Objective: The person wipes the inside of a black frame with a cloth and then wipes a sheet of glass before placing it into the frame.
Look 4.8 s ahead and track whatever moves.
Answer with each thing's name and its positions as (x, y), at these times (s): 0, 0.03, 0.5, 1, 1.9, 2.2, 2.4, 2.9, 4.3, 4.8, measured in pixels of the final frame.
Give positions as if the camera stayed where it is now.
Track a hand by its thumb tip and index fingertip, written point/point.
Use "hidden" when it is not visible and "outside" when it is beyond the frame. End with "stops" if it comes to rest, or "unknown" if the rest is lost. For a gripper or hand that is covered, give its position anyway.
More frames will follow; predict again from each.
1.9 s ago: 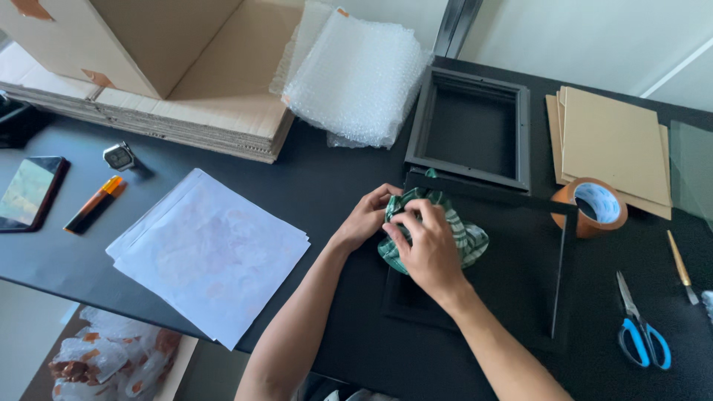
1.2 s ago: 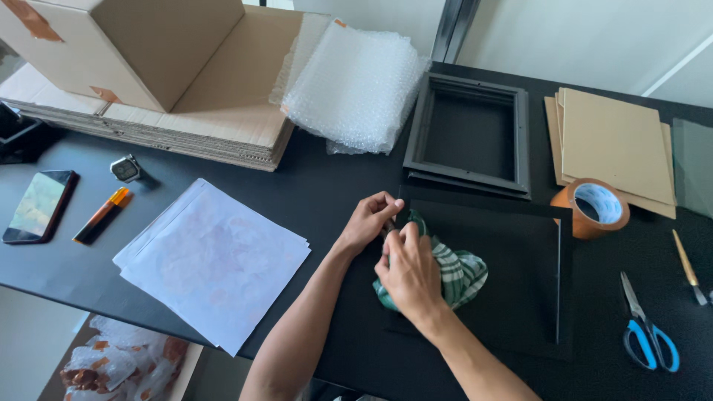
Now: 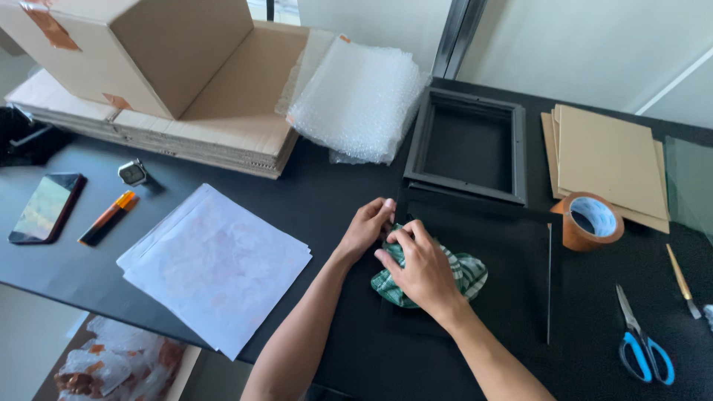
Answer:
green plaid cloth: (435, 273) (434, 273) (475, 292) (414, 195) (474, 215) (481, 220) (517, 240) (596, 206) (543, 309) (481, 322)
black picture frame: (472, 273) (472, 273) (472, 269) (475, 273) (472, 275) (470, 274) (471, 278) (469, 268) (454, 264) (460, 262)
left hand: (389, 200)/(398, 213) (392, 203)/(398, 213) (398, 209)/(399, 211) (403, 221)/(401, 213) (404, 221)/(400, 213) (402, 220)/(398, 213) (403, 219)/(399, 212) (398, 214)/(400, 208) (386, 208)/(390, 204) (391, 208)/(394, 204)
right hand: (386, 254)/(394, 248) (382, 260)/(393, 250) (440, 300)/(423, 282) (410, 185)/(404, 166) (426, 194)/(439, 190) (457, 236)/(456, 200) (514, 236)/(498, 206) (633, 192)/(674, 189) (542, 315)/(558, 291) (464, 334)/(476, 311)

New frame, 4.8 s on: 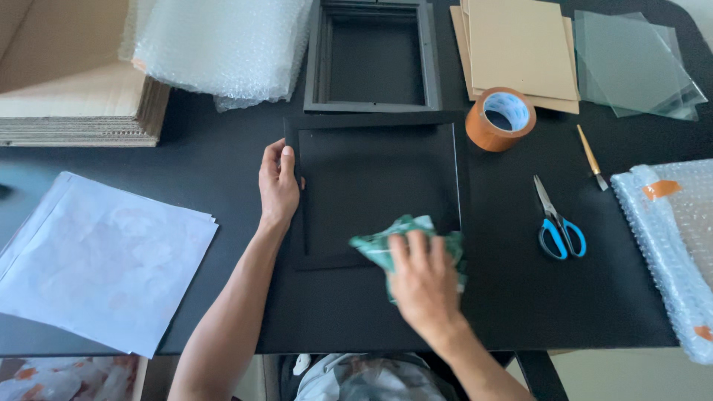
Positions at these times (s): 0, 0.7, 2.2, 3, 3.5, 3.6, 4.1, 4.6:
green plaid cloth: (403, 247) (570, 169) (571, 178) stops
black picture frame: (377, 192) (382, 191) (405, 241) (373, 226) (376, 216) stops
left hand: (286, 149)/(292, 144) (290, 147)/(294, 143) (300, 157)/(308, 155) (279, 148)/(300, 150) (318, 178)/(302, 153) (322, 181)/(302, 152) (339, 173)/(315, 141) (461, 198)/(466, 174)
right hand: (390, 264)/(396, 238) (605, 165)/(644, 147) (555, 363)/(501, 341) (380, 327)/(365, 308) (374, 306)/(362, 289) (376, 302)/(366, 287) (411, 267)/(408, 241) (505, 211)/(505, 201)

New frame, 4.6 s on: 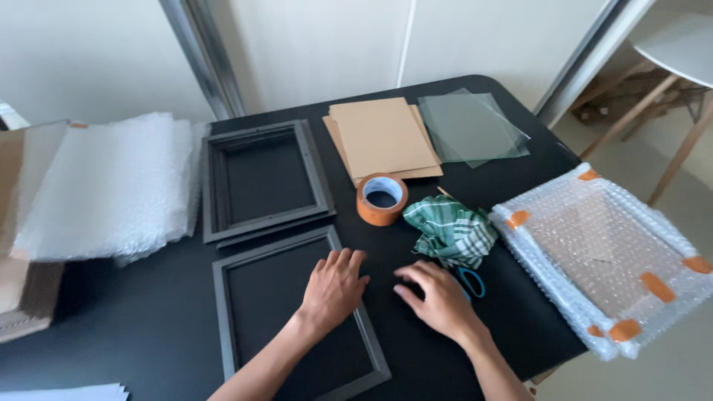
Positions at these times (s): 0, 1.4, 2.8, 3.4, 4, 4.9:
green plaid cloth: (450, 231) (450, 231) (450, 231) (450, 231) (450, 231) (351, 256)
clear glass sheet: (471, 127) (470, 130) (484, 146) (482, 175) (349, 296) (269, 299)
left hand: (366, 280)/(362, 258) (473, 186)/(478, 167) (485, 177)/(490, 167) (445, 201)/(433, 174) (286, 301)/(297, 274) (200, 306)/(224, 284)
right hand: (398, 285)/(396, 274) (471, 170)/(469, 173) (515, 163)/(499, 171) (524, 228)/(521, 219) (425, 346)/(416, 311) (379, 273)/(373, 224)

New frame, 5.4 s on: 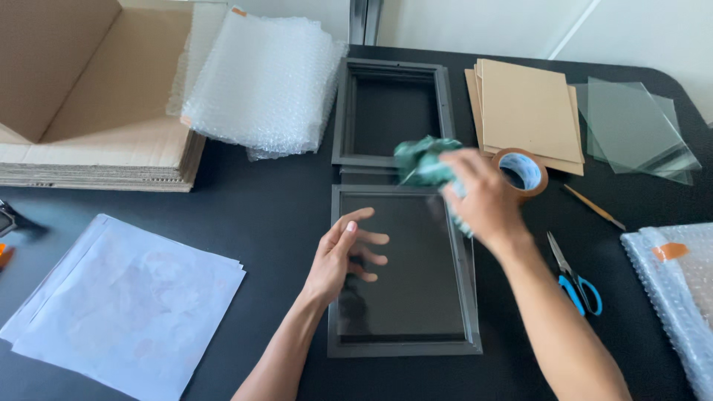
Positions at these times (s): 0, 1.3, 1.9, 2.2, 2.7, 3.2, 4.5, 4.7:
green plaid cloth: (435, 173) (376, 230) (499, 289) (381, 258) (485, 189) (426, 176) (436, 234) (431, 237)
clear glass sheet: (403, 247) (400, 240) (388, 206) (405, 208) (400, 215) (401, 225) (426, 220) (421, 222)
left hand: (352, 222)/(371, 208) (302, 212)/(362, 197) (323, 180)/(346, 167) (333, 189)/(354, 176) (328, 197)/(351, 184) (330, 197)/(357, 186) (289, 183)/(374, 182) (337, 193)/(375, 196)
right hand: (446, 187)/(434, 165) (353, 262)/(343, 239) (476, 299)/(459, 269) (365, 267)/(354, 234) (471, 192)/(472, 164) (413, 166)/(411, 144) (442, 254)/(409, 260) (443, 259)/(406, 266)

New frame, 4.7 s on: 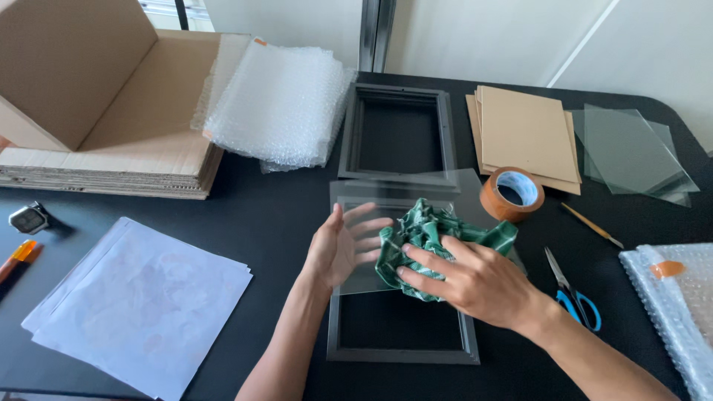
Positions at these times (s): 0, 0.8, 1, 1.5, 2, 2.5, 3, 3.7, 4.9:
green plaid cloth: (429, 243) (469, 145) (376, 234) (387, 187) (395, 219) (387, 214) (423, 237) (375, 266) (371, 194)
clear glass sheet: (421, 231) (423, 231) (422, 235) (422, 238) (409, 231) (411, 233) (407, 232) (403, 221) (396, 227)
left hand: (342, 201)/(378, 206) (337, 197)/(380, 202) (329, 201)/(377, 206) (327, 202)/(380, 210) (316, 201)/(367, 205) (324, 203)/(369, 207) (322, 201)/(371, 205) (314, 204)/(361, 201) (317, 200)/(353, 205)
right hand: (439, 263)/(404, 268) (469, 168)/(456, 147) (378, 259)/(355, 246) (368, 197)/(361, 181) (383, 239)/(378, 219) (366, 229)/(360, 207) (408, 263)/(395, 245) (357, 284)/(341, 268) (362, 212)/(352, 196)

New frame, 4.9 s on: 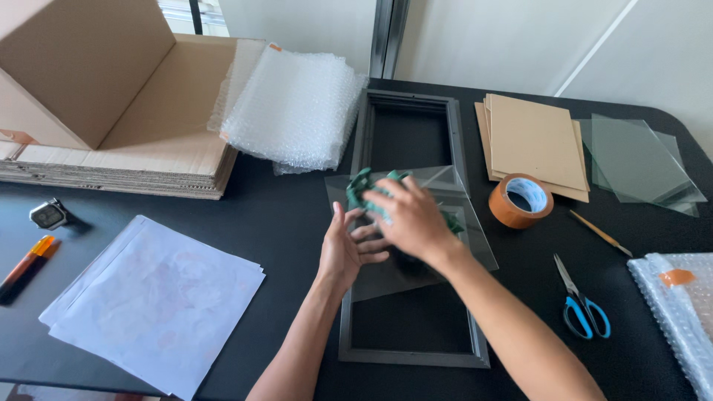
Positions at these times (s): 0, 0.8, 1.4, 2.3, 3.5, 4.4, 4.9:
green plaid cloth: (384, 198) (395, 260) (532, 234) (560, 255) stops
clear glass sheet: (409, 231) (412, 228) (413, 230) (428, 256) (411, 279) stops
left hand: (332, 202)/(365, 208) (342, 207)/(373, 208) (336, 203)/(373, 204) (314, 246)/(353, 235) (355, 302)/(351, 289) (357, 295)/(355, 283) (357, 289)/(354, 277)
right hand: (375, 216)/(366, 199) (391, 282)/(374, 268) (534, 214)/(541, 197) (489, 277)/(480, 263) (465, 290)/(460, 273) (460, 283)/(466, 268) (465, 291)/(466, 269)

